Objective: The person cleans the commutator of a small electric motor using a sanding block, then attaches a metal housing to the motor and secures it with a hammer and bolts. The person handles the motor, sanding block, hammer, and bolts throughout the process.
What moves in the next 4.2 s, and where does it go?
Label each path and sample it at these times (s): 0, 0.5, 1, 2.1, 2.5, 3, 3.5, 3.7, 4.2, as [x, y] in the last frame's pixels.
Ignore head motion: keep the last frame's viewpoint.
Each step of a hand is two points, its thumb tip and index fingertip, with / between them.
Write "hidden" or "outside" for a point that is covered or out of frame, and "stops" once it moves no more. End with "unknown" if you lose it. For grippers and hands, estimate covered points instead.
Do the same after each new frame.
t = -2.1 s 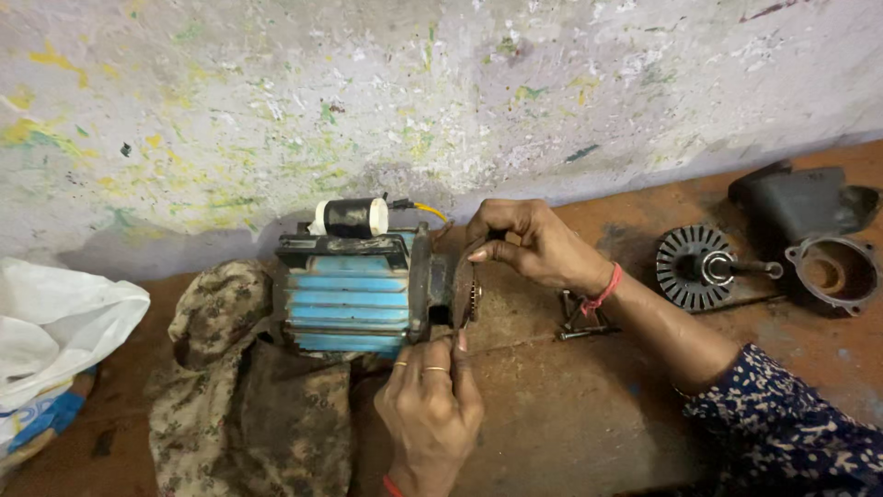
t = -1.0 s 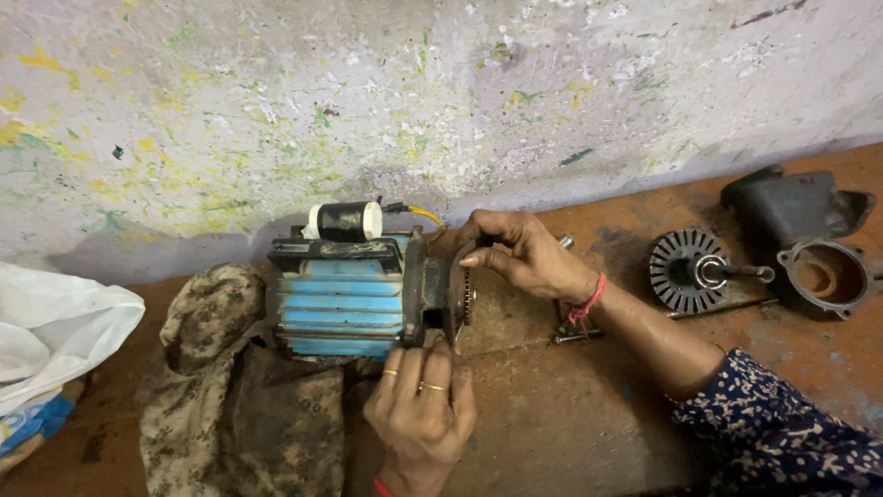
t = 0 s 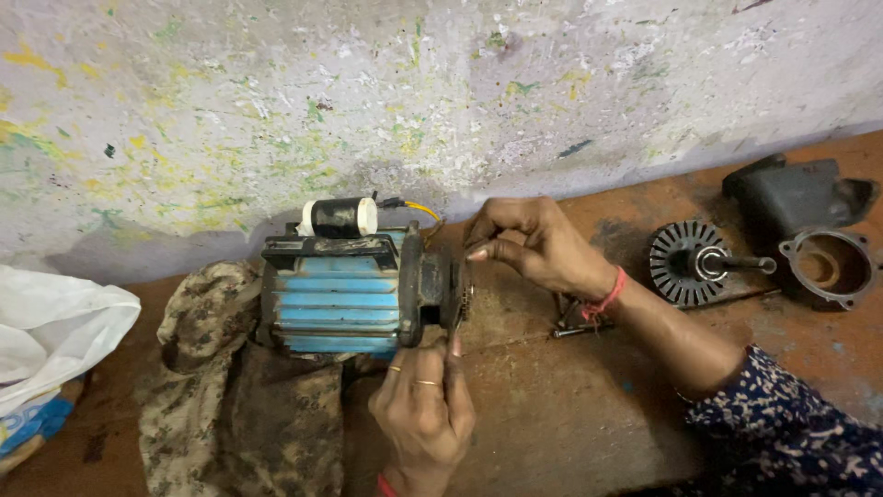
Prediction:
dark brown sandpaper strip: [458, 293] [465, 303] [460, 312] [462, 304] [462, 311] [454, 305] [472, 275] [500, 260] [486, 271]
left hand: [452, 346]/[447, 357] [461, 353]/[448, 347] [460, 363]/[461, 381] [471, 364]/[462, 353] [468, 371]/[454, 351] [448, 370]/[444, 352] [449, 301]/[432, 302] [478, 305]/[467, 289] [484, 298]/[473, 279]
right hand: [483, 250]/[481, 246] [485, 264]/[476, 259] [486, 277]/[461, 273] [508, 275]/[460, 272] [497, 279]/[472, 270] [491, 267]/[478, 260] [505, 289]/[498, 265] [502, 253]/[514, 250] [491, 278]/[490, 267]

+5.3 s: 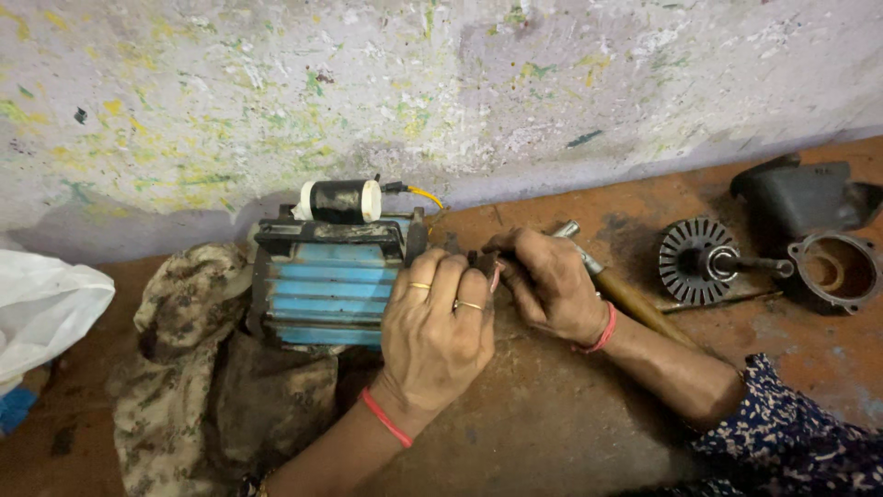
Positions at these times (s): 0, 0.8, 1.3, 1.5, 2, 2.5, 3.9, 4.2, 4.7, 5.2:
dark brown sandpaper strip: [488, 262] [492, 262] [494, 260] [497, 246] [501, 263] [494, 270] stops
left hand: [490, 281]/[477, 272] [485, 277]/[476, 267] [497, 275]/[480, 258] [440, 230]/[426, 219] [309, 226]/[282, 217] [312, 208]/[299, 216] [381, 231]/[321, 217] stops
right hand: [500, 261]/[497, 244] [500, 269]/[494, 248] [500, 271]/[495, 252] [500, 244]/[501, 244] [502, 259]/[501, 247] [496, 269]/[499, 264] [487, 284]/[509, 281] [487, 281]/[504, 281] stops

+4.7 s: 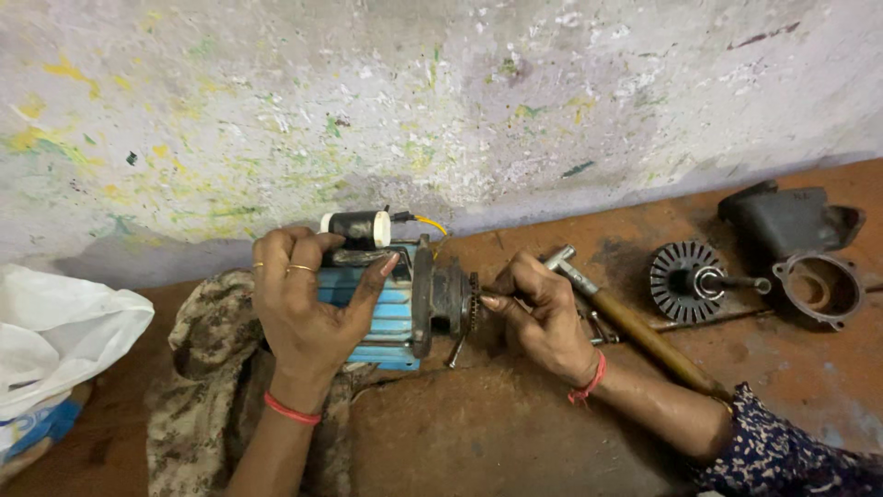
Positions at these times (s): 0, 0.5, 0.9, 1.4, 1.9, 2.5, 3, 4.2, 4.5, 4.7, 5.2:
right hand: [490, 301]/[507, 302] [488, 300]/[503, 299] [491, 307]/[509, 306] [507, 313]/[506, 301] [500, 311]/[502, 301] [507, 305]/[513, 297] [506, 319]/[505, 307] [505, 318]/[501, 302] [509, 316]/[501, 306] [509, 316]/[503, 300] [507, 286]/[507, 284]

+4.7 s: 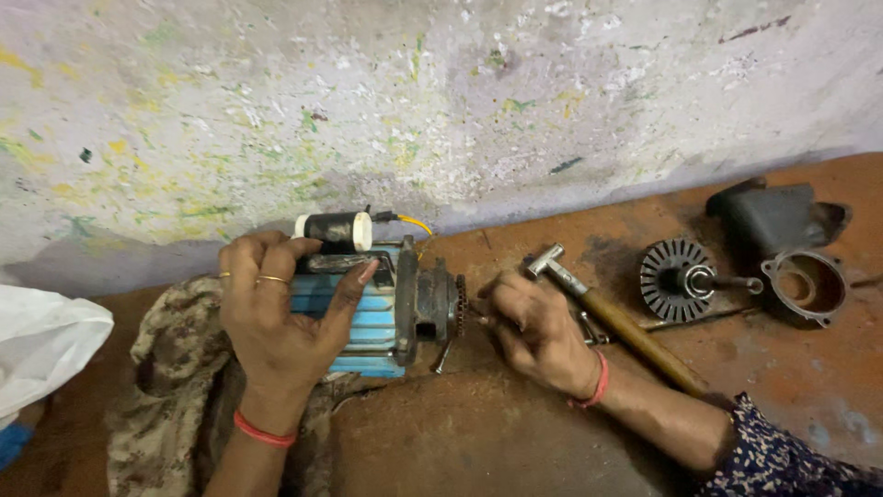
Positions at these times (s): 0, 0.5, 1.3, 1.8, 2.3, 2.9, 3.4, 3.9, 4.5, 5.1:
dark brown sandpaper strip: [479, 306] [492, 291] [485, 297] [487, 299] [492, 308] [485, 293] [484, 295] [488, 306] [487, 314] [488, 313]
right hand: [496, 323]/[490, 307] [494, 292]/[494, 289] [487, 299]/[489, 294] [485, 295]/[490, 293] [492, 306]/[499, 307] [488, 293]/[490, 289] [493, 303]/[494, 296] [484, 294]/[493, 299] [482, 289]/[484, 295] [485, 288]/[490, 289]

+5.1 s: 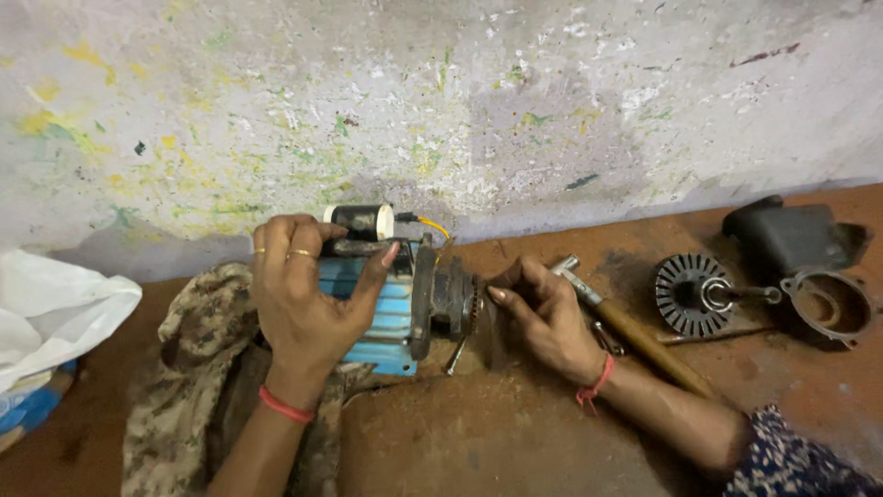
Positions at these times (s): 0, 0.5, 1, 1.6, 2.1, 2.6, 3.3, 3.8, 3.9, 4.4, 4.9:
dark brown sandpaper strip: [498, 318] [500, 310] [490, 301] [496, 340] [494, 315] [493, 322] [512, 328] [492, 353] [495, 348] [490, 357] [503, 366]
blue electric motor: [366, 300] [366, 270] [356, 282] [361, 329] [357, 312] [358, 310] [365, 303] stops
left hand: [393, 247]/[339, 240] [394, 248]/[343, 227] [390, 231]/[333, 219] [396, 267]/[339, 258] [395, 261]/[341, 246] stops
right hand: [496, 293]/[501, 294] [505, 313]/[507, 315] [510, 271]/[513, 268] [488, 296]/[493, 299] [489, 297]/[501, 302] [485, 317]/[501, 328] [499, 296]/[506, 316] [491, 289]/[499, 309] [493, 294]/[501, 315] [487, 326]/[509, 333] [489, 325]/[497, 338]

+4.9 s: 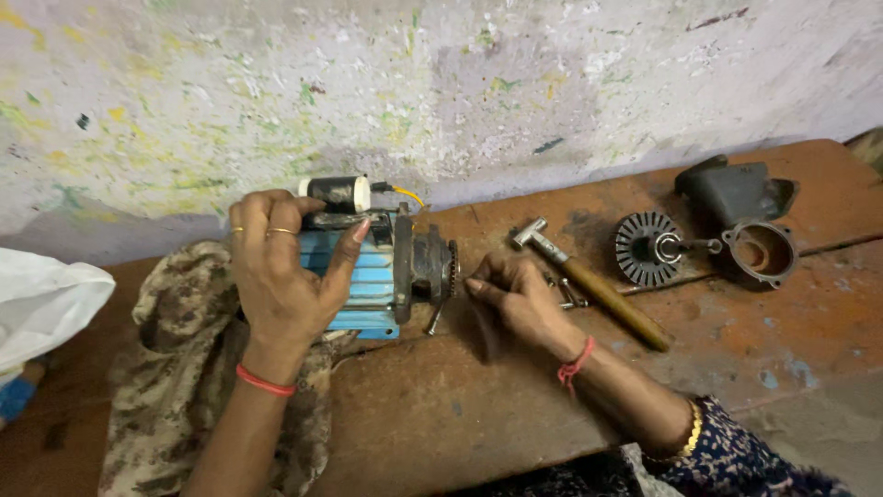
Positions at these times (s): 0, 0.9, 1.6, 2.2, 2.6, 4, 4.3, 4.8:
dark metal housing with round flange: [741, 220] [741, 220] [741, 220] [741, 220] [737, 224] [762, 279] [707, 295] [556, 299]
left hand: [367, 224]/[317, 210] [357, 225]/[310, 198] [452, 374]/[449, 359] [436, 288]/[421, 246] [406, 264]/[411, 225] [405, 279]/[407, 245] [462, 309]/[439, 248] [549, 439]/[481, 263]
right hand: [469, 283]/[477, 295] [548, 262]/[552, 227] [516, 294]/[505, 280] [530, 253]/[530, 211] [727, 198]/[742, 183] [690, 260]/[706, 241] [673, 205]/[719, 191] [589, 186]/[683, 178]

